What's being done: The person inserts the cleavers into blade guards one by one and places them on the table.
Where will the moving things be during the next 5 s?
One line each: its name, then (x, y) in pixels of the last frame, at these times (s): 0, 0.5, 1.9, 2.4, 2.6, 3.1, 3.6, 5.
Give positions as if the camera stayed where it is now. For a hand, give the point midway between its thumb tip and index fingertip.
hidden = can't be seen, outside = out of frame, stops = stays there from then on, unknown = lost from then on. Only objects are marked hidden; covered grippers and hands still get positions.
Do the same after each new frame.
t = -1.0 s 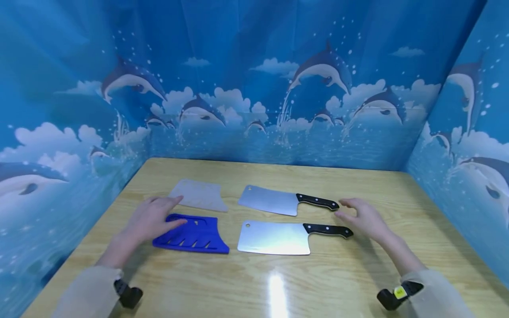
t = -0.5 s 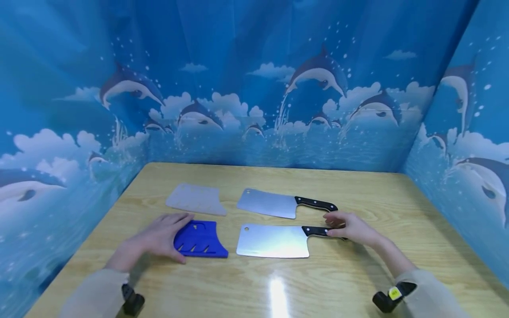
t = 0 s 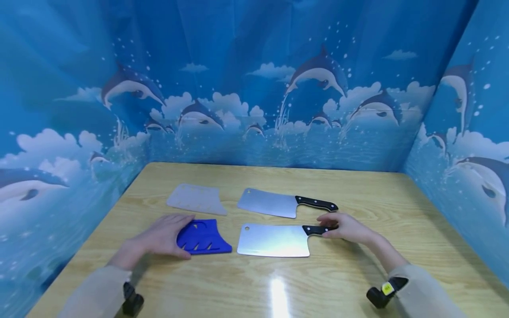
blue plastic blade guard: (192, 238) (192, 241) (206, 234) (213, 232) (213, 232) (214, 230) (216, 229) (213, 238)
steel cleaver with black handle: (287, 239) (288, 239) (296, 232) (294, 216) (291, 215) (289, 214) (288, 214) (293, 241)
left hand: (191, 236) (192, 239) (206, 232) (213, 230) (214, 230) (215, 229) (217, 228) (216, 237)
right hand: (318, 228) (315, 229) (316, 226) (318, 215) (315, 214) (313, 214) (309, 214) (312, 232)

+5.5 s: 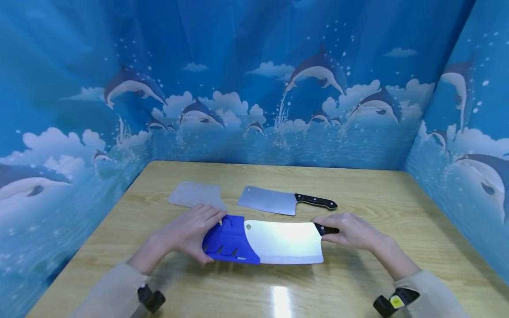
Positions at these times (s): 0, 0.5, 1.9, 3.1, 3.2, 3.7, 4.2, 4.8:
blue plastic blade guard: (217, 238) (218, 242) (221, 246) (224, 235) (225, 236) (227, 238) (229, 236) (241, 241)
steel cleaver with black handle: (297, 241) (297, 245) (294, 250) (281, 241) (281, 242) (283, 242) (285, 240) (276, 241)
left hand: (219, 237) (219, 241) (224, 246) (229, 236) (230, 236) (231, 239) (233, 237) (247, 241)
right hand: (316, 230) (316, 232) (313, 239) (301, 233) (301, 233) (303, 234) (305, 232) (294, 233)

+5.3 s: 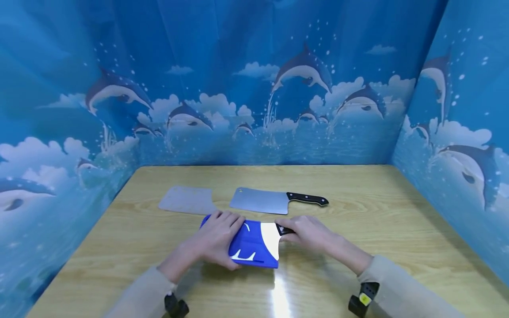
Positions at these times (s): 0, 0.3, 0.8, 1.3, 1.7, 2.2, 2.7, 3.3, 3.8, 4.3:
blue plastic blade guard: (239, 241) (238, 245) (232, 239) (221, 237) (220, 238) (218, 239) stops
steel cleaver with black handle: (262, 239) (260, 242) (252, 236) (241, 235) (239, 235) stops
left hand: (242, 242) (241, 245) (235, 240) (227, 237) (226, 239) (217, 230) (187, 205) (190, 200) (200, 202) (197, 204)
right hand: (277, 231) (276, 235) (283, 229) (279, 229) (277, 231) (283, 225) (307, 203) (308, 197) (305, 198) (301, 199)

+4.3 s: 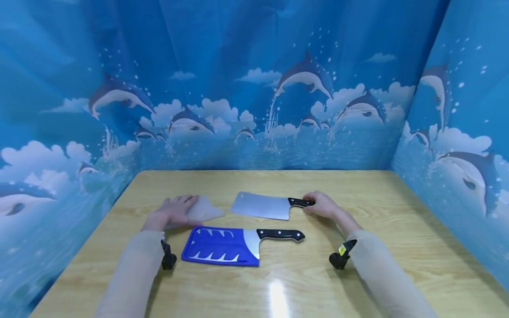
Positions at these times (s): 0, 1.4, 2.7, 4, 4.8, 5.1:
translucent white blade guard: (192, 211) (175, 205) (215, 226) (218, 226) (217, 231) (216, 238)
steel cleaver with black handle: (273, 207) (285, 210) (290, 210) (288, 213) (288, 232) (286, 239)
left hand: (199, 209) (180, 201) (224, 225) (227, 226) (224, 231) (223, 236)
right hand: (302, 204) (305, 208) (313, 207) (311, 211) (310, 224) (309, 228)

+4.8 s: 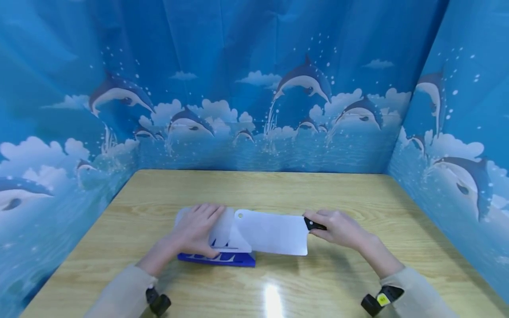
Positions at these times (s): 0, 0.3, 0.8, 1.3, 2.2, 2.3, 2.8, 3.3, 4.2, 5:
translucent white blade guard: (215, 230) (214, 237) (215, 242) (211, 251) (221, 244) (222, 244) (227, 240) (227, 241) (233, 238) (232, 241)
steel cleaver with black handle: (285, 232) (284, 239) (284, 244) (285, 254) (270, 246) (267, 244) (259, 239) (258, 241) stops
left hand: (222, 230) (221, 236) (223, 243) (227, 253) (236, 245) (237, 245) (242, 242) (243, 242) (250, 240) (247, 243)
right hand: (307, 225) (306, 229) (305, 233) (305, 243) (289, 237) (286, 236) (277, 235) (276, 233) (271, 233) (270, 236)

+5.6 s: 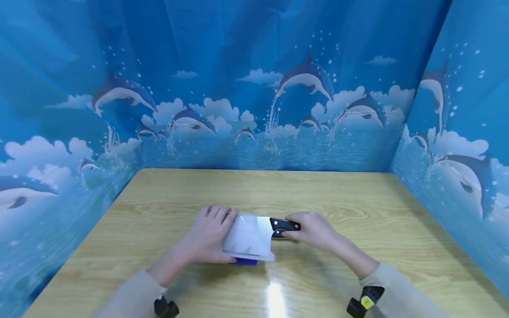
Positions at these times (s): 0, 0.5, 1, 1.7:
translucent white blade guard: (235, 235) (234, 222) (235, 203) (229, 201)
steel cleaver with black handle: (257, 233) (256, 221) (255, 202) (247, 200)
left hand: (237, 236) (224, 221) (226, 201) (221, 199)
right hand: (282, 231) (280, 219) (282, 200) (285, 198)

